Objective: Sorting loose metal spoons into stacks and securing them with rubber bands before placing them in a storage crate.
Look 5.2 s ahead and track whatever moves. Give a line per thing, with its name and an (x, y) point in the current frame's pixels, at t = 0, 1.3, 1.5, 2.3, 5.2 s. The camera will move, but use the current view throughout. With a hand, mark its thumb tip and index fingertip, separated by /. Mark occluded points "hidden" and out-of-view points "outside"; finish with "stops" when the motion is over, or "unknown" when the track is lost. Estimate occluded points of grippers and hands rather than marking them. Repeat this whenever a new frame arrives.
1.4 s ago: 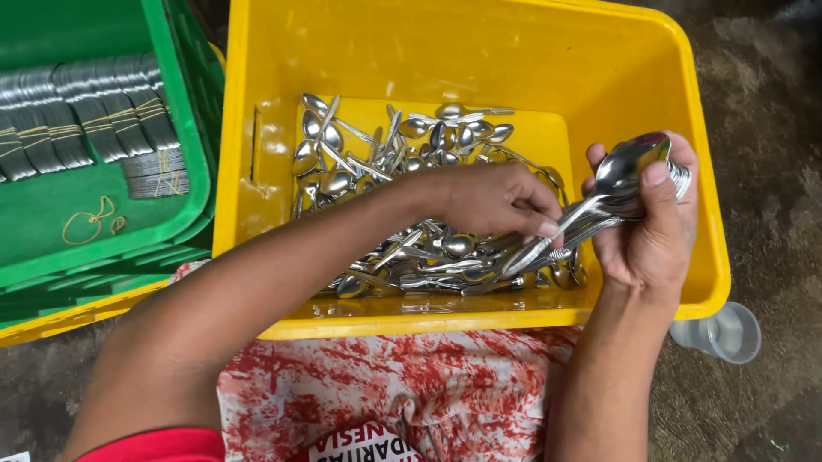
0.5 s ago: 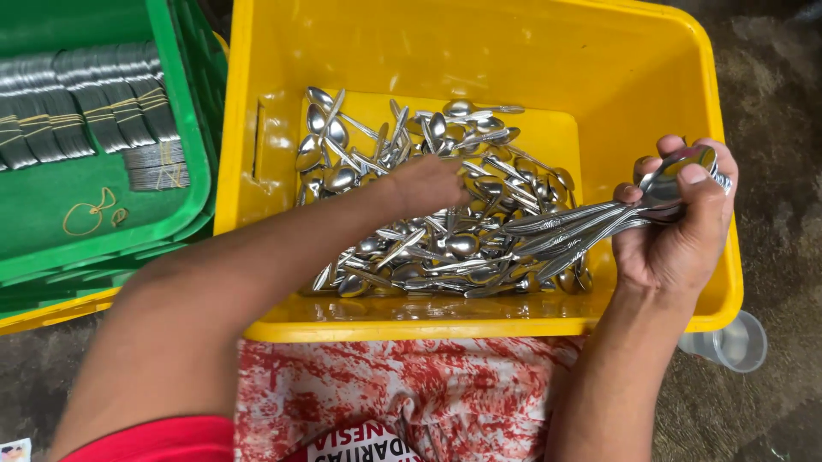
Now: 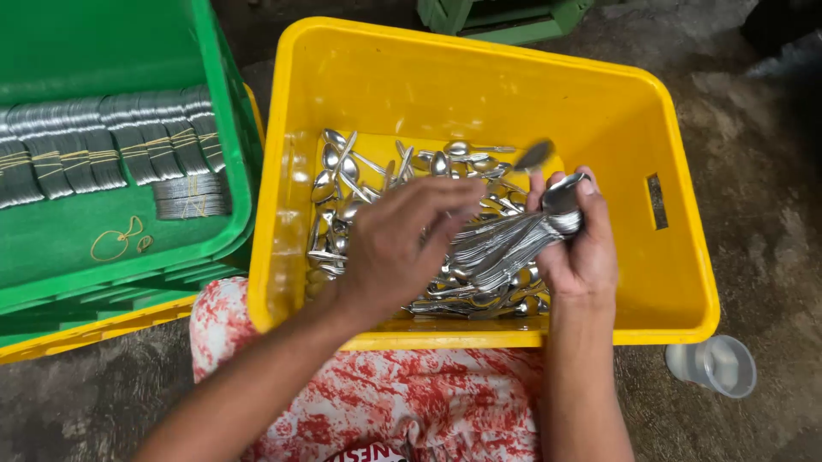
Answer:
stack of metal spoons: (527, 234) (351, 290) (345, 294) (272, 311) hidden
yellow rubber band: (132, 227) (132, 227) (132, 227) (132, 227) (147, 207)
left hand: (471, 211)/(470, 197) (329, 335)/(309, 322) (301, 332)/(295, 339) (259, 357)/(264, 361) unknown
right hand: (584, 185)/(583, 173) (370, 258)/(383, 211) (356, 254)/(368, 208) (268, 266)/(277, 223) (166, 197)/(178, 203)

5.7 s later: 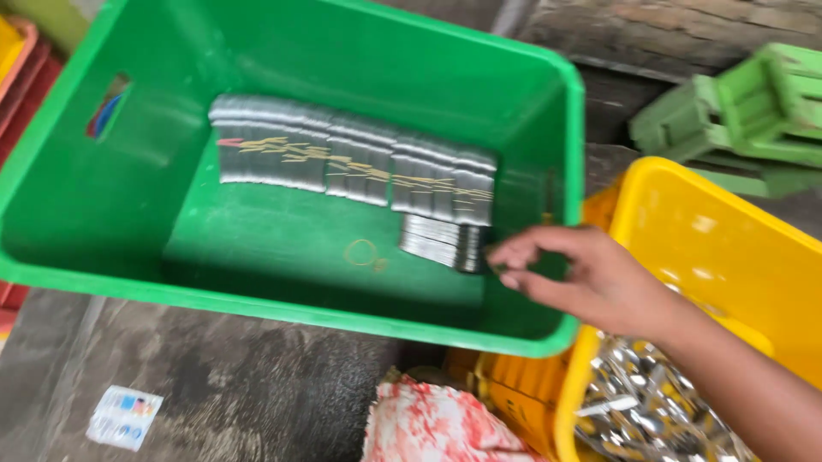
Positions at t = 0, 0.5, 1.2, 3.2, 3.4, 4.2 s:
right hand: (512, 286)/(504, 272) outside outside unknown

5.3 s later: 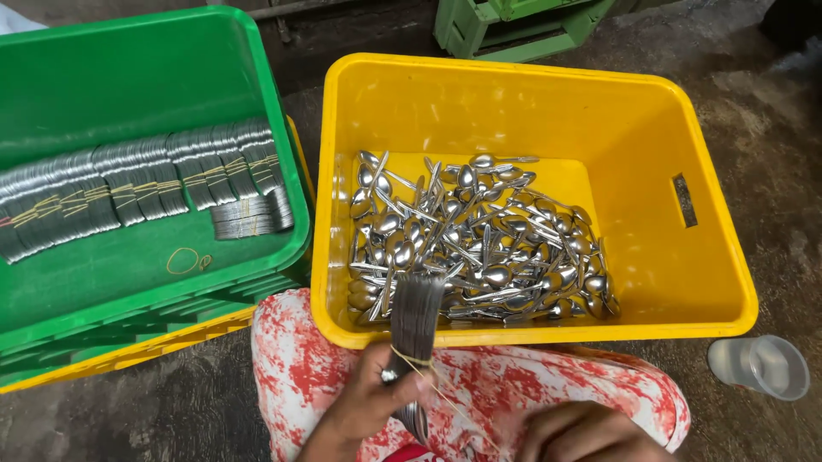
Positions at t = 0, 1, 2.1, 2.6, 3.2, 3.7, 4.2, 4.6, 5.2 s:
stack of metal spoons: (412, 349) (414, 396) (420, 424) (416, 456) (354, 412) (215, 223) (126, 145) (222, 215) (256, 242)
yellow rubber band: (430, 379) (423, 397) (422, 422) (415, 456) (374, 407) (265, 246) (205, 204) hidden hidden
left hand: (427, 384)/(427, 376) (422, 431)/(424, 428) (431, 447)/(429, 445) (412, 457)/(419, 439) (326, 432)/(319, 400) (132, 198)/(84, 117) (118, 123)/(99, 82) (250, 200)/(252, 191) (271, 239)/(285, 225)
right hand: (553, 459)/outside (514, 408)/(493, 407) (432, 447)/(407, 410) (424, 460)/(400, 446) (379, 385)/(368, 371) (167, 217)/(162, 229) (138, 166)/(113, 143) (358, 160)/(336, 150) (524, 277)/(506, 254)

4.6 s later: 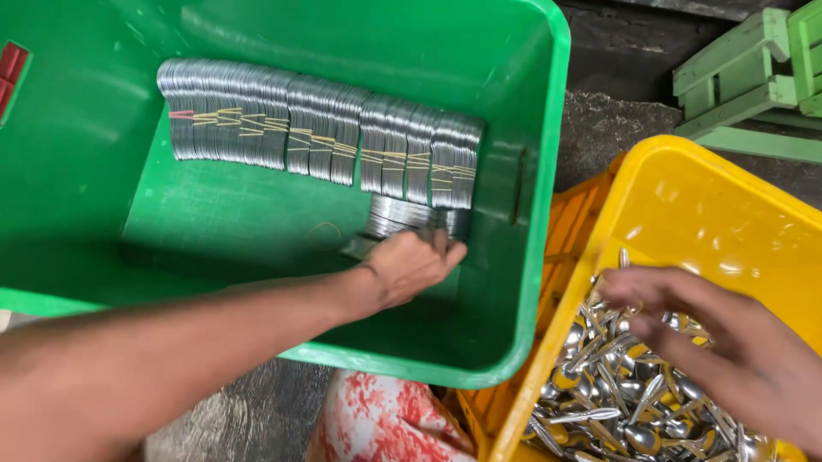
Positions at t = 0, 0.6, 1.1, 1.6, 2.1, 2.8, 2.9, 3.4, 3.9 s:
stack of metal spoons: (392, 249) (391, 267) (408, 266) (424, 307) stops
stack of metal spoons: hidden hidden hidden hidden hidden outside (804, 380) (712, 320) outside
left hand: (432, 252)/(440, 245) (412, 273)/(432, 263) (399, 283)/(428, 237) (419, 272)/(406, 230) (393, 340)/(392, 314) (359, 322)/(360, 301) (359, 319)/(361, 299) (374, 328)/(377, 306) (544, 379)/(555, 359)
right hand: (637, 337)/(604, 298) outside/(676, 443) outside/(647, 423) outside/(707, 440) (803, 416)/(801, 408) outside (820, 343)/(818, 339) (695, 331)/(706, 322) outside

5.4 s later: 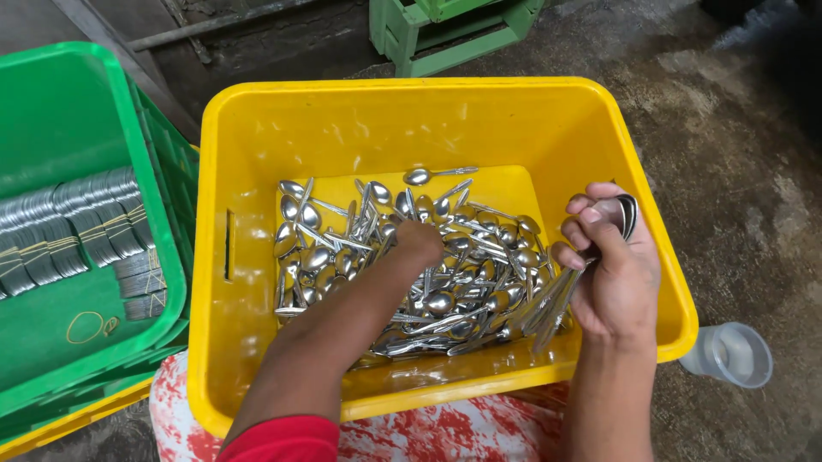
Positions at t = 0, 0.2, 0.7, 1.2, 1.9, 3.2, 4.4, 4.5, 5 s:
stack of metal spoons: (584, 263) (589, 258) (532, 252) (613, 233) (584, 238) (503, 277) (524, 282) (507, 282) (582, 261)
left hand: (434, 252)/(424, 252) (418, 249)/(417, 247) (429, 252)/(405, 276) (411, 231)/(412, 246) (419, 242)/(404, 260) (453, 297)/(465, 289) (391, 261)/(374, 272) (432, 290)/(415, 285) (339, 265)/(367, 241)
right hand: (587, 213)/(597, 186) (583, 209)/(592, 187) (524, 216)/(535, 194) (644, 210)/(674, 186) (620, 205)/(646, 196) (532, 226)/(530, 210) (525, 219)/(527, 202) (509, 221)/(510, 203) (605, 231)/(637, 199)

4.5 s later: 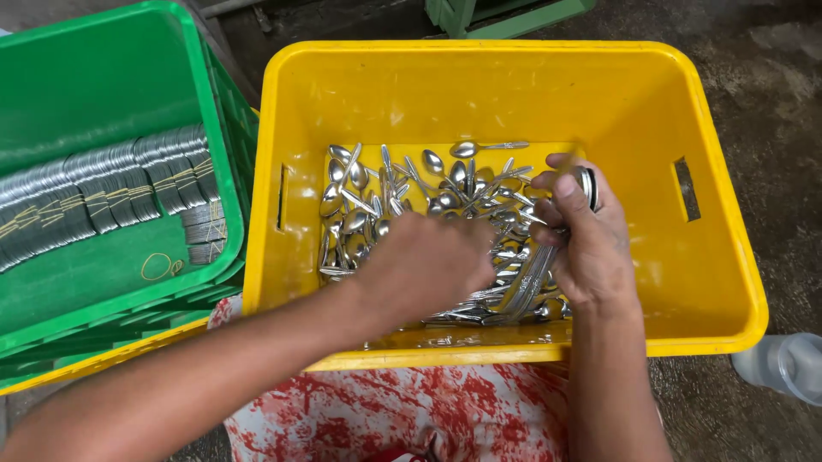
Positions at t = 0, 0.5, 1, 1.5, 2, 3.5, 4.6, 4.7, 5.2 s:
stack of metal spoons: (552, 241) (637, 227) (614, 227) (534, 232) (547, 223) (650, 232) (596, 225) (595, 225) (537, 206)
left hand: (474, 242)/(458, 238) (380, 228)/(409, 208) (367, 227)/(365, 226) (432, 232)/(426, 230) (442, 232)/(447, 245) (408, 217)/(413, 198) (389, 219)/(381, 216) (385, 209)/(380, 207) (482, 166)/(483, 159)
right hand: (562, 177)/(564, 162) (666, 197)/(708, 161) (638, 179)/(663, 166) (523, 171)/(545, 148) (568, 181)/(567, 146) (708, 176)/(743, 164) (611, 176)/(642, 149) (585, 184)/(616, 157) (479, 216)/(517, 179)

